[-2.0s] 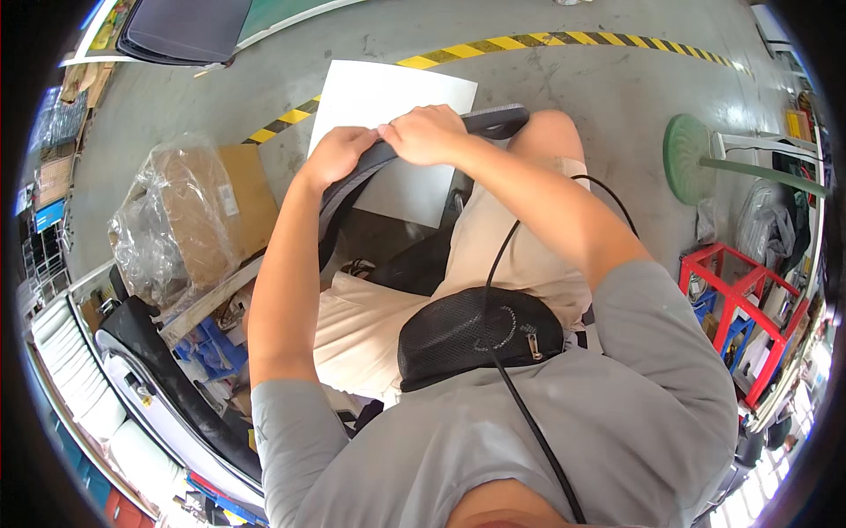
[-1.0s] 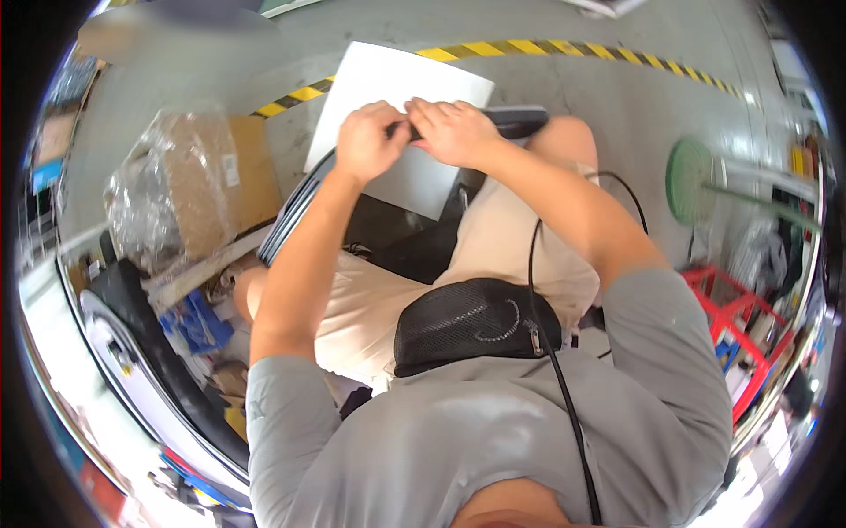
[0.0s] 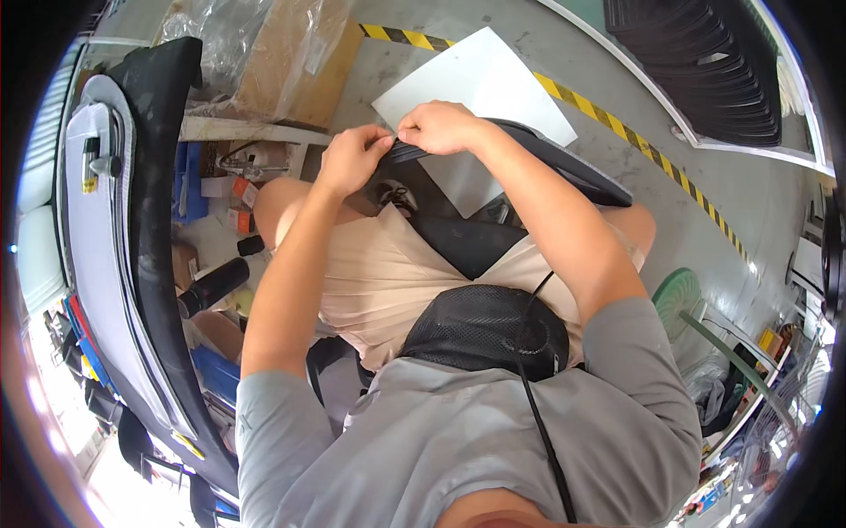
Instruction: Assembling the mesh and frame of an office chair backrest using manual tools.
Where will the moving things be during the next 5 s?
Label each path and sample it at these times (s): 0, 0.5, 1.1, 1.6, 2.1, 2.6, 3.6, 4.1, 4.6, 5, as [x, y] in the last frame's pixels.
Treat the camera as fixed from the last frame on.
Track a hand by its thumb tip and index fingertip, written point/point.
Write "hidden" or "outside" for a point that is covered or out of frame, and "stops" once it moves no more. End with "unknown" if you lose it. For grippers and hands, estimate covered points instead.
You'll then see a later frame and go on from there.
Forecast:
black chair backrest frame with gray mesh: [469, 148] [442, 153] [481, 143] [486, 140] [498, 115] [504, 107] [482, 129] [487, 136] [486, 139] [499, 145]
left hand: [389, 140]/[385, 138] [389, 144]/[386, 142] [393, 140]/[386, 118] [382, 138]/[388, 110] [380, 94]/[394, 69] [393, 110]/[396, 90] [372, 136]/[375, 108] [461, 140]/[439, 114] [454, 134]/[451, 105] [463, 114]/[452, 104]
right hand: [401, 126]/[412, 134] [403, 142]/[405, 145] [391, 131]/[391, 129] [442, 110]/[461, 104] [570, 143]/[583, 129] [581, 124]/[587, 113] [536, 152]/[555, 135] [446, 89]/[467, 124] [460, 125]/[477, 106] [476, 136]/[482, 104]

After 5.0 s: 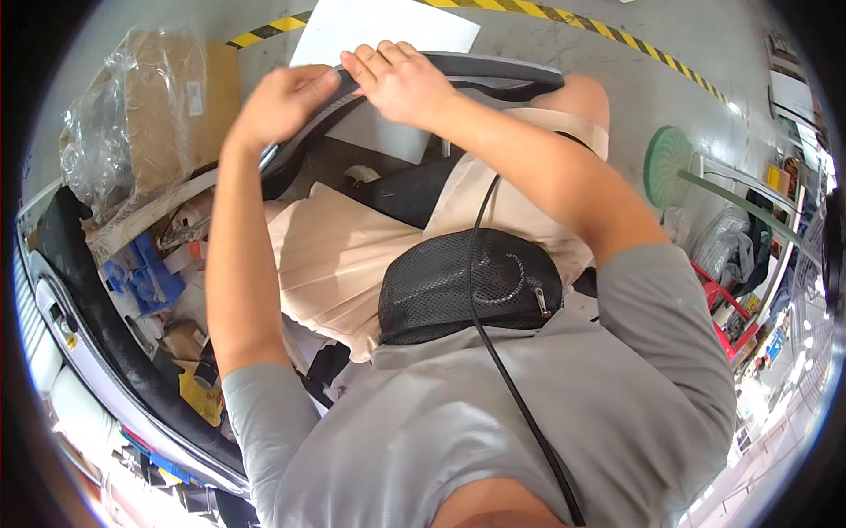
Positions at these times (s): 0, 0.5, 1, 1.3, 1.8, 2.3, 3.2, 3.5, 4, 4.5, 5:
black chair backrest frame with gray mesh: [390, 82] [388, 76] [392, 77] [394, 76] [389, 78] [392, 78] [368, 78] [375, 85] [373, 85] [315, 130] [360, 79]
left hand: [333, 73]/[324, 69] [371, 52]/[370, 52] [375, 55]/[372, 56] [368, 50]/[362, 52] [366, 58]/[366, 60] [365, 57]/[366, 57] [330, 68]/[331, 70] [333, 70]/[331, 70] [338, 65]/[339, 66] [335, 55]/[337, 51] [320, 70]/[322, 64]
right hand: [362, 86]/[349, 52] [396, 52]/[405, 51] [390, 53]/[393, 54] [385, 53]/[394, 61] [382, 55]/[384, 60] [388, 58]/[389, 65] [337, 62]/[344, 64] [342, 63]/[343, 65] [353, 60]/[361, 62] [352, 47]/[365, 48] [356, 81]/[356, 41]

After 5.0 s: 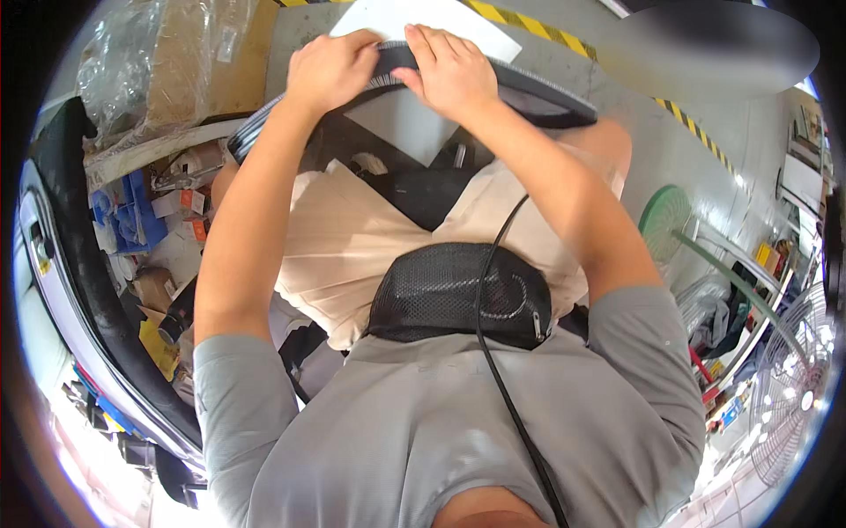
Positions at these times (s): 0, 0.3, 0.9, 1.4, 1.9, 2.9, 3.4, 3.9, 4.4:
black chair backrest frame with gray mesh: [403, 69] [392, 74] [388, 83] [414, 86] [396, 82] [402, 82] [390, 76] [369, 83] [411, 79]
left hand: [366, 49]/[369, 44] [354, 57]/[354, 57] [360, 66]/[359, 69] [358, 71]/[361, 69] [376, 87]/[368, 73] [394, 89]/[382, 60] [381, 83]/[371, 61] [341, 75]/[339, 74] [335, 78]/[337, 74]
right hand: [400, 69]/[411, 30] [374, 47]/[392, 47] [373, 65]/[374, 70] [372, 93]/[373, 67] [402, 75]/[392, 57] [413, 69]/[421, 62] [412, 74]/[418, 62] [349, 65]/[355, 65] [347, 84]/[350, 70]

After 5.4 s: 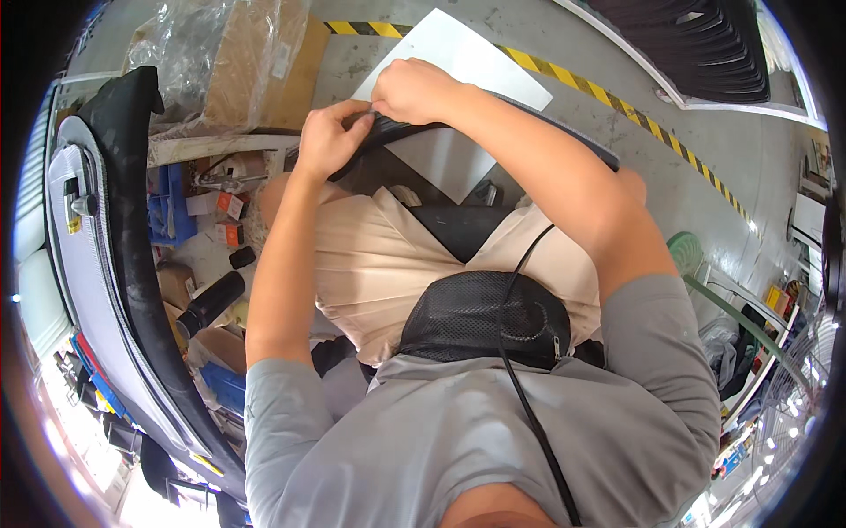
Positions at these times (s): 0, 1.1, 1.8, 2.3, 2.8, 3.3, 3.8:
black chair backrest frame with gray mesh: [443, 119] [360, 144] [461, 117] [440, 117] [450, 112] stops
small yellow-headed mallet with black handle: [79, 206] [79, 206] [236, 164] [393, 97] [412, 70] [439, 61] [446, 78]
left hand: [371, 119]/[364, 107] [393, 128]/[389, 106] [361, 143]/[344, 96] [356, 159]/[333, 106] [349, 160]/[324, 107] stops
right hand: [378, 103]/[386, 102] [163, 191]/[150, 183] [270, 191]/[270, 151] [409, 122]/[418, 104] [431, 104]/[441, 90] [445, 97]/[464, 92] [461, 101]/[481, 101]

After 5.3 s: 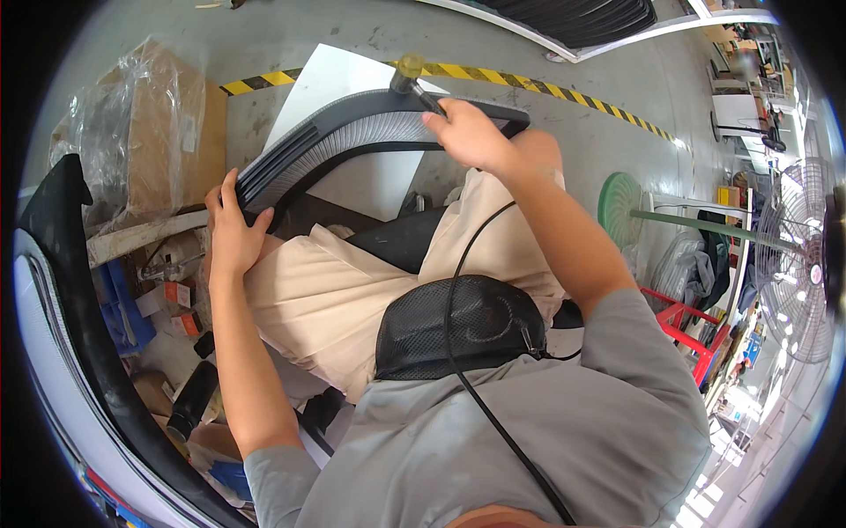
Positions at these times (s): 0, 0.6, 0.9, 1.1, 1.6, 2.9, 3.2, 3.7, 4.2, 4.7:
black chair backrest frame with gray mesh: [364, 132] [377, 124] [372, 124] [376, 124] [367, 130] [390, 94] [383, 102] [391, 119] [348, 116] [359, 87]
small yellow-headed mallet with black handle: [419, 90] [494, 108] [528, 123] [533, 126] [408, 104] [58, 353] stops
left hand: [264, 209]/[233, 165] [260, 209]/[231, 164] [258, 211]/[230, 166] [262, 210]/[234, 165] [290, 197]/[255, 153] [281, 191]/[237, 148] [269, 166]/[268, 134] [383, 136]/[379, 100] [456, 70]/[452, 70] [445, 61]/[441, 55]
right hand: [429, 114]/[442, 115] [481, 126]/[489, 133] [513, 130]/[514, 140] [512, 133]/[509, 144] [424, 146]/[423, 110] [407, 56]/[380, 26] [486, 52]/[490, 17] [477, 117]/[481, 67] [460, 107]/[460, 61] [442, 80]/[447, 39]

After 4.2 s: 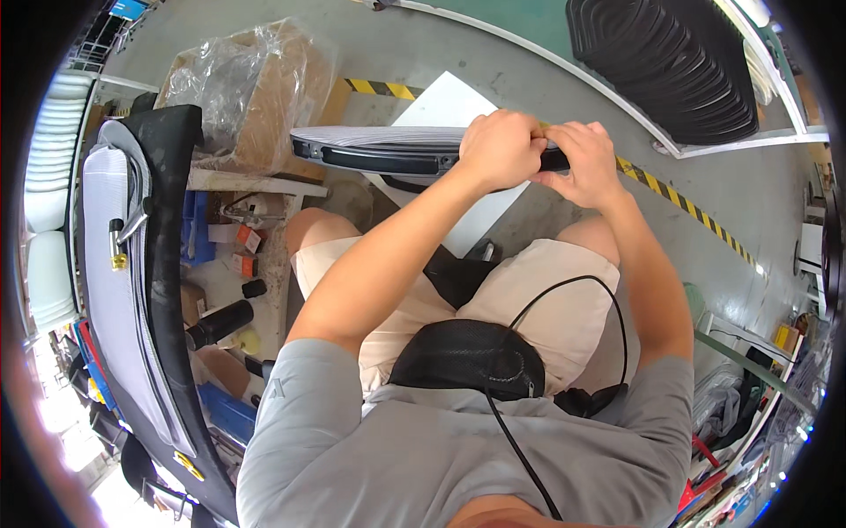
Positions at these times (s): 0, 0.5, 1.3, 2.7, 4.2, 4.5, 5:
black chair backrest frame with gray mesh: [436, 156] [452, 133] [449, 133] [473, 152] [465, 143] [446, 134] [448, 133]
left hand: [539, 142]/[537, 140] [533, 131]/[531, 123] [512, 110]/[502, 110] [465, 127]/[460, 126] [418, 130]/[418, 128] [406, 113]/[403, 112] [406, 115]/[405, 109]
right hand: [536, 177]/[546, 133] [528, 147]/[541, 109] [499, 149]/[517, 114] [458, 159]/[480, 120] [414, 163]/[441, 130] [400, 149]/[438, 123] [400, 145]/[427, 116]

